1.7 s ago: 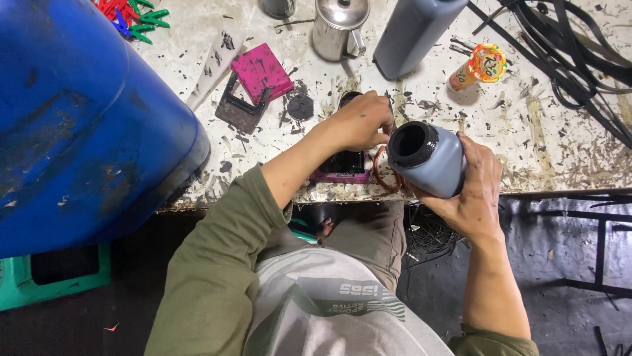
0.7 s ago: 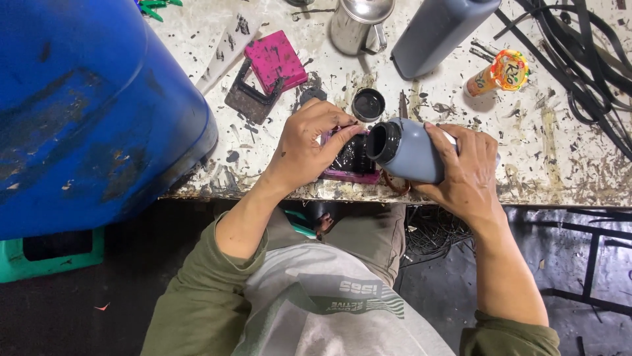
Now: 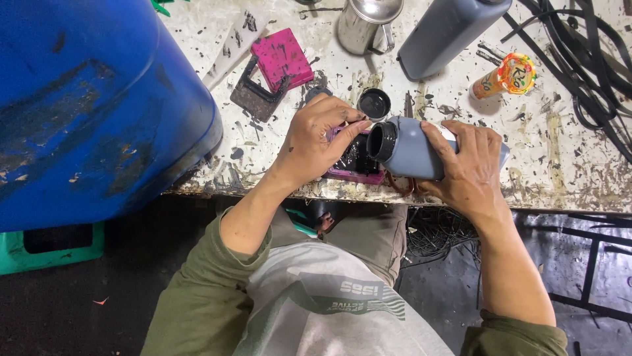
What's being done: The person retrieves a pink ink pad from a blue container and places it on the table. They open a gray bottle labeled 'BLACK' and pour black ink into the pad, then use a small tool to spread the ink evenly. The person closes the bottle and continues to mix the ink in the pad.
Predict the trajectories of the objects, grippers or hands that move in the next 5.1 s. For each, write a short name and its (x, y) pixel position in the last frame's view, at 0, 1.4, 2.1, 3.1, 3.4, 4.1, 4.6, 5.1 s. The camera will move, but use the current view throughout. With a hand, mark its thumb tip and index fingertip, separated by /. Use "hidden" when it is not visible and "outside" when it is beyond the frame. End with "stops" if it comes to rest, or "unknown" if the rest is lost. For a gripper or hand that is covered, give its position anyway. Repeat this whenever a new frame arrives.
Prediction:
gray ink bottle with black neck and white label: (427, 149) (427, 152) (432, 149) (436, 145) (437, 144) (439, 143) stops
right hand: (426, 181)/(424, 122) (421, 184)/(421, 125) (423, 175)/(419, 122) (426, 168)/(416, 120) (428, 167)/(415, 121) (427, 169)/(410, 120) (426, 164)/(408, 120) (426, 162)/(405, 120)

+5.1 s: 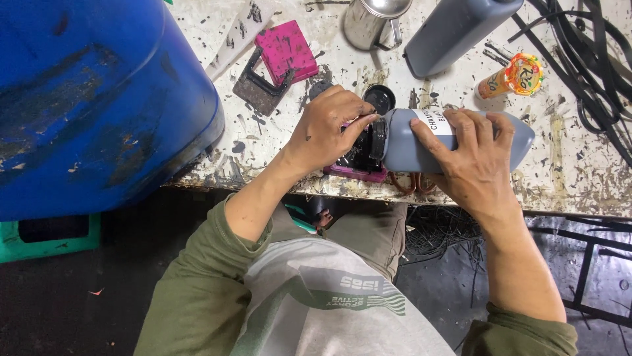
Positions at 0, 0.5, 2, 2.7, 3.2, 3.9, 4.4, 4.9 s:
gray ink bottle with black neck and white label: (447, 140) (447, 139) (446, 138) (445, 137) (422, 142) (422, 139) (432, 130) (427, 128)
right hand: (431, 162)/(412, 119) (429, 163)/(409, 122) (428, 162)/(408, 121) (428, 158)/(407, 121) (421, 171)/(420, 118) (417, 174)/(437, 114) (422, 172)/(454, 103) (420, 168)/(446, 104)

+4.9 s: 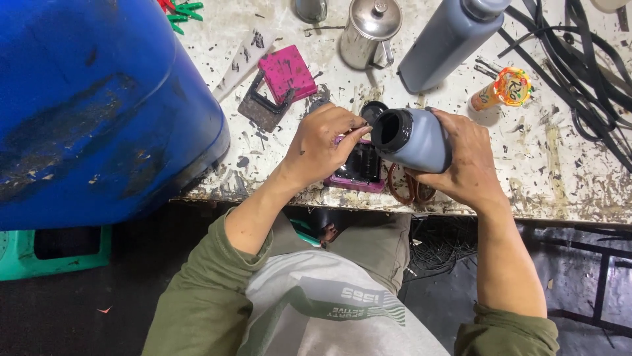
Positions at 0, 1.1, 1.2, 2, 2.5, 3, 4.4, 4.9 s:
gray ink bottle with black neck and white label: (418, 139) (495, 132) (519, 140) (526, 155) stops
small thin ink-stained stick: (352, 131) (355, 130) (354, 131) (361, 144) (372, 152) (363, 155) (359, 169) (355, 164)
left hand: (367, 130)/(365, 128) (372, 133)/(368, 129) (371, 134)/(368, 129) (385, 144)/(380, 140) (380, 157)/(384, 137) (345, 198)/(327, 129) (344, 193)/(331, 133) (344, 193)/(331, 136)
right hand: (414, 177)/(434, 116) (463, 166)/(539, 109) (486, 159)/(582, 123) (490, 185)/(539, 180) (376, 155)/(379, 157) (371, 152)/(367, 151) (366, 164)/(360, 162) (363, 162)/(361, 161)

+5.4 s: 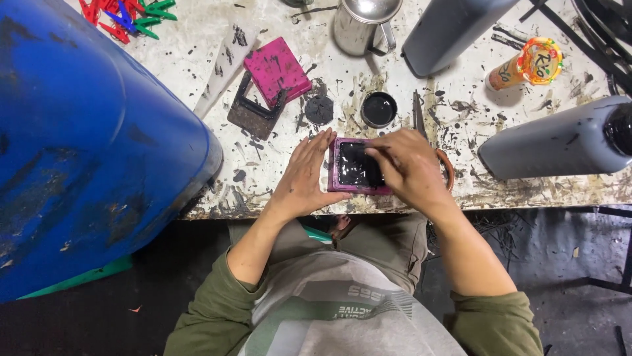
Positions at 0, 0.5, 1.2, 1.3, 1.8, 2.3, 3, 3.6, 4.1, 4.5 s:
small thin ink-stained stick: (363, 150) (375, 160) (375, 184) (365, 188) (372, 171) (373, 161) (355, 170) (360, 179) (377, 164) (378, 180)
right hand: (369, 157)/(364, 155) (378, 166)/(376, 163) (379, 191)/(378, 191) (373, 191)/(373, 191) (372, 174)/(368, 173) (373, 167)/(371, 165) (365, 171)/(359, 172) (372, 176)/(365, 178) (385, 170)/(380, 169) (390, 179)/(383, 179)

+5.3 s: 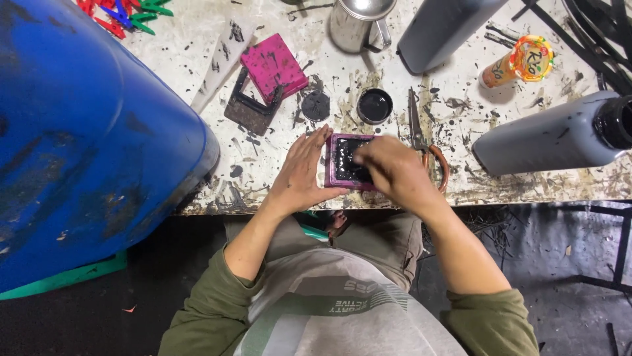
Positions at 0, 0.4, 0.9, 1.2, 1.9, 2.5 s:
small thin ink-stained stick: (354, 158) (366, 165) (349, 162) (355, 171) (368, 150) (366, 151)
right hand: (365, 161)/(359, 161) (373, 161)/(367, 160) (364, 163)/(355, 165) (371, 170)/(359, 174) (375, 155)/(367, 156) (372, 156)/(365, 154)

